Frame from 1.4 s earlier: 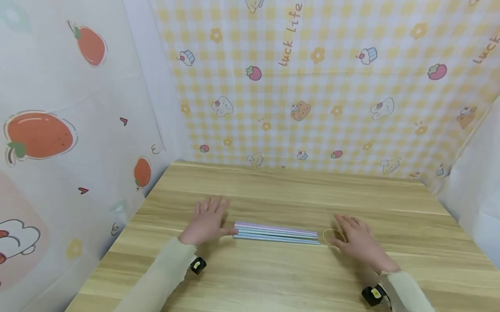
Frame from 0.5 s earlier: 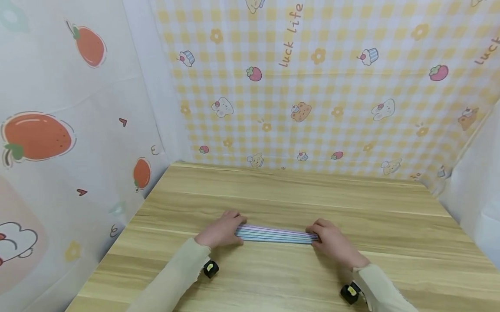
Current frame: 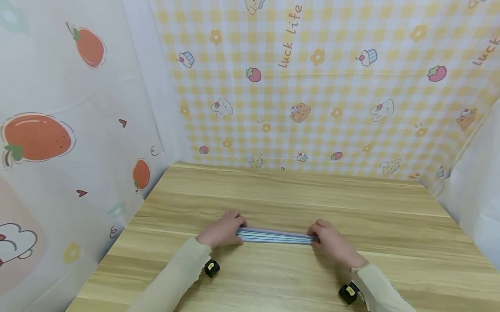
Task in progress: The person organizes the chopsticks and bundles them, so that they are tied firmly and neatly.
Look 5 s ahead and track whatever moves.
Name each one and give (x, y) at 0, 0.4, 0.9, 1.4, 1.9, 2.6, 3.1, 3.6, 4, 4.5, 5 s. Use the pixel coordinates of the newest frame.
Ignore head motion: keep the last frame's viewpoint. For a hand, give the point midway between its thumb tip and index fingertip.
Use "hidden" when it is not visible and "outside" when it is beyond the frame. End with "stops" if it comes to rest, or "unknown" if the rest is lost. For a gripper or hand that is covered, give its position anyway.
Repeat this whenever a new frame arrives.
right hand: (309, 242) (309, 241) (309, 243) (311, 243) (311, 244) (310, 244) (308, 243) (305, 236) (300, 231) (304, 221) (302, 221)

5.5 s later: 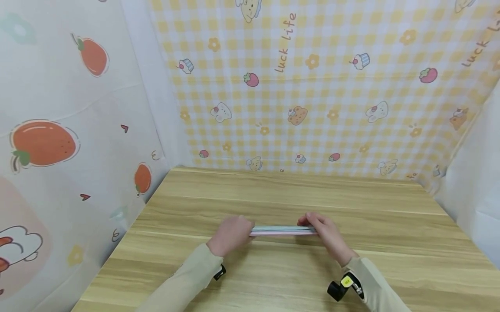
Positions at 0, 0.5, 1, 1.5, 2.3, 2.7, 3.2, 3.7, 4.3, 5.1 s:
yellow rubber band: hidden hidden hidden hidden (331, 238) (328, 237) (326, 235) (329, 227) (317, 229) (301, 228)
right hand: (301, 219) (301, 218) (303, 213) (304, 213) (330, 231) (328, 248) (328, 242) (329, 228) (315, 228) (305, 238)

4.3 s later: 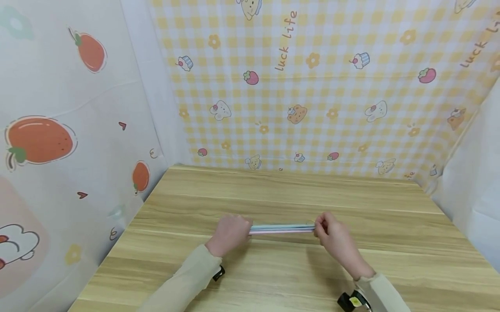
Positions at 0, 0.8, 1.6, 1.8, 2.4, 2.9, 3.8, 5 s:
bunch of pastel chopsticks: (278, 229) (277, 223) (275, 219) (274, 219) (278, 220) (278, 226) (278, 223) (270, 214)
yellow rubber band: (316, 228) (301, 227) (298, 237) (297, 239) (308, 234) (313, 229) (306, 228) (301, 228)
left hand: (244, 234) (244, 228) (242, 223) (241, 226) (245, 228) (245, 229) (244, 226) (239, 225)
right hand: (315, 226) (304, 237) (294, 252) (291, 243) (312, 229) (320, 223) (306, 235) (305, 225)

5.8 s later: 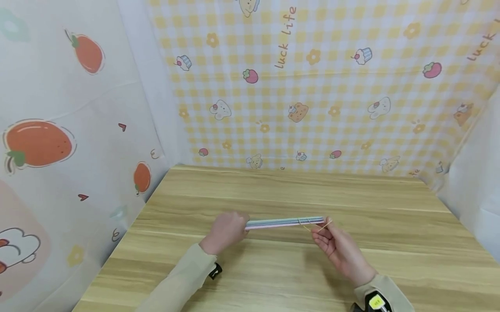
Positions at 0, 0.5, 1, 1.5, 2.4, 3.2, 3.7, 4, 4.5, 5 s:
bunch of pastel chopsticks: (277, 224) (275, 229) (279, 233) (277, 233) (280, 238) stops
yellow rubber band: (312, 226) (312, 231) (307, 234) (306, 234) (309, 241) (306, 237) stops
left hand: (241, 228) (240, 231) (245, 235) (243, 234) (246, 237) stops
right hand: (322, 223) (313, 231) (306, 236) (310, 231) (305, 249) (298, 239) (303, 245) (301, 245) stops

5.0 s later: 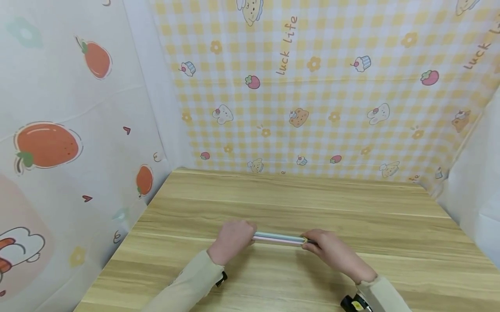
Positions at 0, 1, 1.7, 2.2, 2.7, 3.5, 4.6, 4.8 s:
yellow rubber band: (305, 240) (301, 238) (299, 238) (299, 239) (300, 239) (299, 237) (295, 237) (293, 237)
right hand: (299, 246) (300, 248) (292, 241) (290, 240) (300, 233) (295, 243) (293, 242) (290, 240)

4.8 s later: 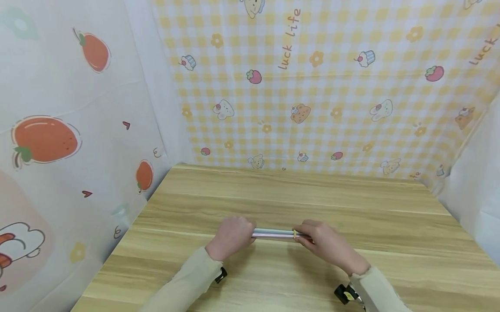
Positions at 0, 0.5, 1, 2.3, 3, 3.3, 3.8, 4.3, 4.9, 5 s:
yellow rubber band: (295, 234) (293, 234) (292, 233) (288, 232) (286, 235) (285, 234) (285, 234) (282, 234) stops
right hand: (291, 237) (285, 236) (286, 234) (280, 236) (281, 237) (284, 238) (280, 236) (272, 236) stops

